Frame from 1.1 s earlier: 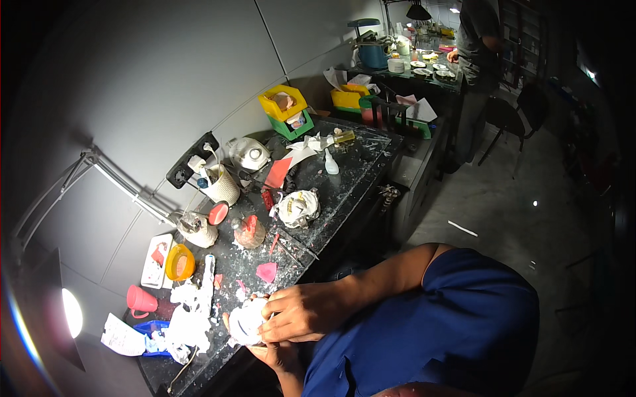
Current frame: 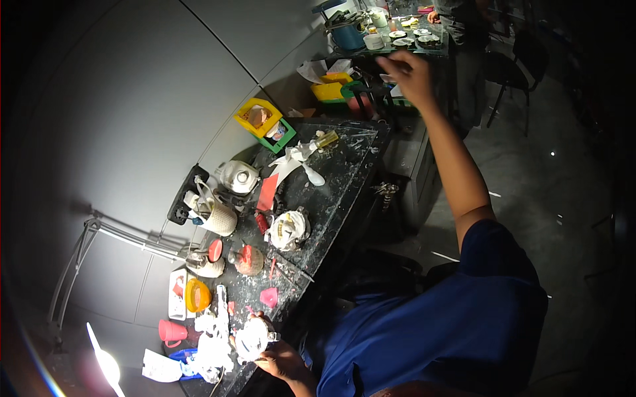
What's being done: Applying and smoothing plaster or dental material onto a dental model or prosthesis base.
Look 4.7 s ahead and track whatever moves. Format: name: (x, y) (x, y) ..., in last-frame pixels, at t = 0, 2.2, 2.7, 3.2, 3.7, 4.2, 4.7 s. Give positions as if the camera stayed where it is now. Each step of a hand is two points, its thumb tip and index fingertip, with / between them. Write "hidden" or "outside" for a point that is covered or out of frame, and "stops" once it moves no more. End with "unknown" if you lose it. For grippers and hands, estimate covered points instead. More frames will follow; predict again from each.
metal dental flask half with white plaster and blue model: (253, 339) hidden hidden hidden (237, 329) (246, 340) (247, 339)
white printed paper form: hidden (412, 46) (409, 79) (407, 92) (410, 102) stops
right hand: (380, 73)/(385, 71) (428, 59)/(434, 50) (419, 84)/(424, 81) (408, 95)/(413, 91) (293, 223)/(301, 215) (262, 331)/(246, 329) (268, 337)/(249, 340)

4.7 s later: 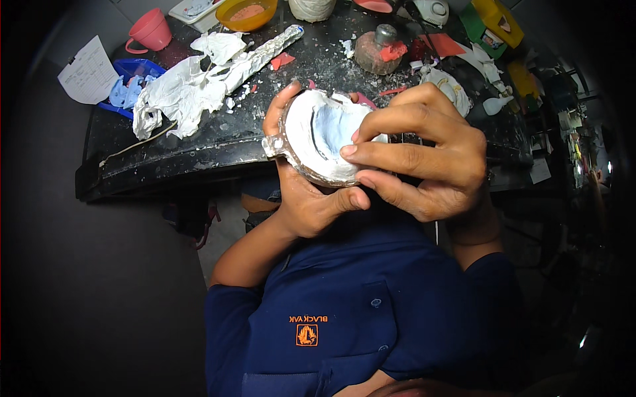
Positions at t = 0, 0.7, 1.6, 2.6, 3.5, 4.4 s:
metal dental flask half with white plaster and blue model: (330, 137) (328, 138) (342, 177) (348, 194) (344, 193) (350, 166)
left hand: (374, 203)/(288, 83) (367, 201)/(287, 88) (244, 150)/(374, 128) (275, 148)/(370, 146) (275, 139)/(367, 144) (317, 203)/(351, 107)
right hand: (373, 174)/(358, 152) (369, 176)/(355, 159) (388, 184)/(397, 143) (358, 211)/(341, 167) (360, 203)/(337, 168) (387, 160)/(389, 124)

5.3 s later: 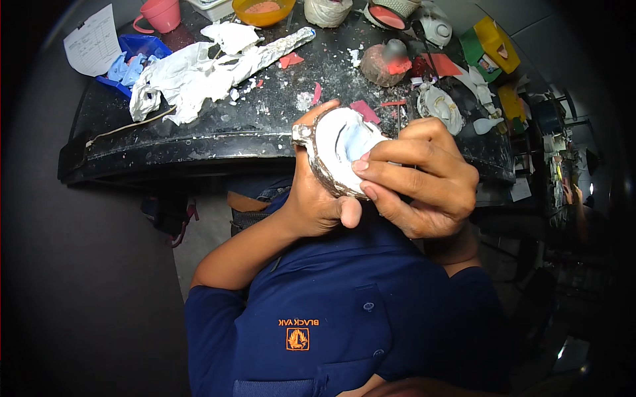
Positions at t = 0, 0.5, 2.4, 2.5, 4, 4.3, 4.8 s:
metal dental flask half with white plaster and blue model: (348, 152) (343, 147) (326, 100) (329, 102) (334, 112) stops
left hand: (355, 229)/(324, 101) (357, 227)/(299, 99) (364, 145)/(273, 59) (368, 156)/(275, 60) (372, 174)/(287, 62) stops
right hand: (373, 182)/(368, 166) (391, 187)/(404, 181) (513, 351)/(505, 356) (512, 352)/(504, 357) (502, 234)/(471, 230) (445, 194)/(450, 203) (459, 148)/(463, 152)

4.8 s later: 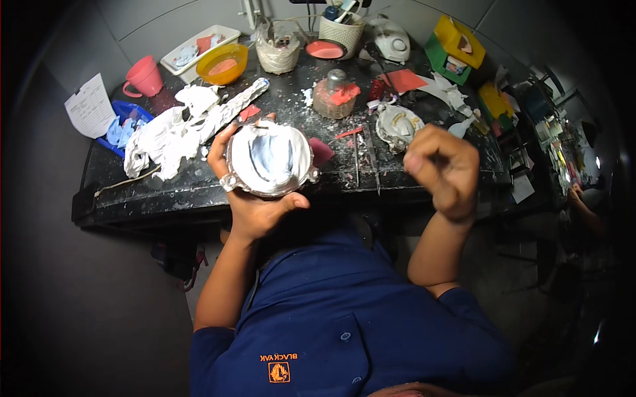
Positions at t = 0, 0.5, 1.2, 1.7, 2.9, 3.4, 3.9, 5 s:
metal dental flask half with white plaster and blue model: (269, 159) (269, 157) (268, 157) hidden (253, 155) (264, 160) stops
right hand: (407, 161)/(416, 164) (411, 137)/(411, 122) (409, 138)/(407, 124) (409, 135)/(409, 122) (452, 106)/(456, 107) (351, 150)/(354, 141) (286, 174)/(282, 165) (280, 172)/(280, 169)

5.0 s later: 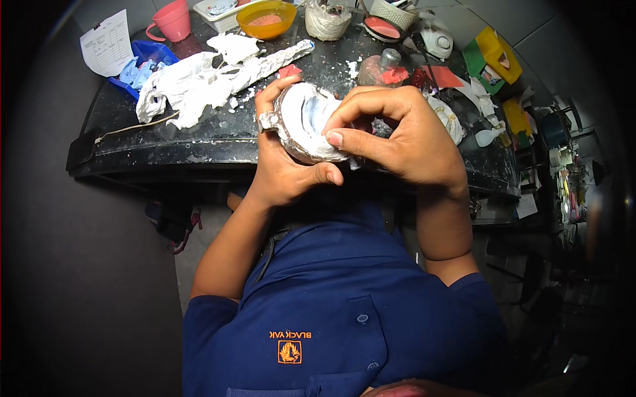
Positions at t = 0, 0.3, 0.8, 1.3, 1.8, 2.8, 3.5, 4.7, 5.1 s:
left hand: (347, 184)/(290, 76) (346, 183)/(290, 76) (346, 184)/(289, 77) (348, 186)/(292, 77) (346, 187)/(292, 78) (340, 181)/(291, 76) (333, 171)/(275, 74) (341, 192)/(290, 77) (342, 199)/(297, 78)
right hand: (334, 136)/(332, 133) (333, 135)/(329, 132) (333, 137)/(330, 133) (334, 139)/(331, 134) (330, 142)/(328, 136) (367, 128)/(375, 121) (392, 110)/(405, 105) (339, 147)/(335, 136) (336, 150)/(333, 140)

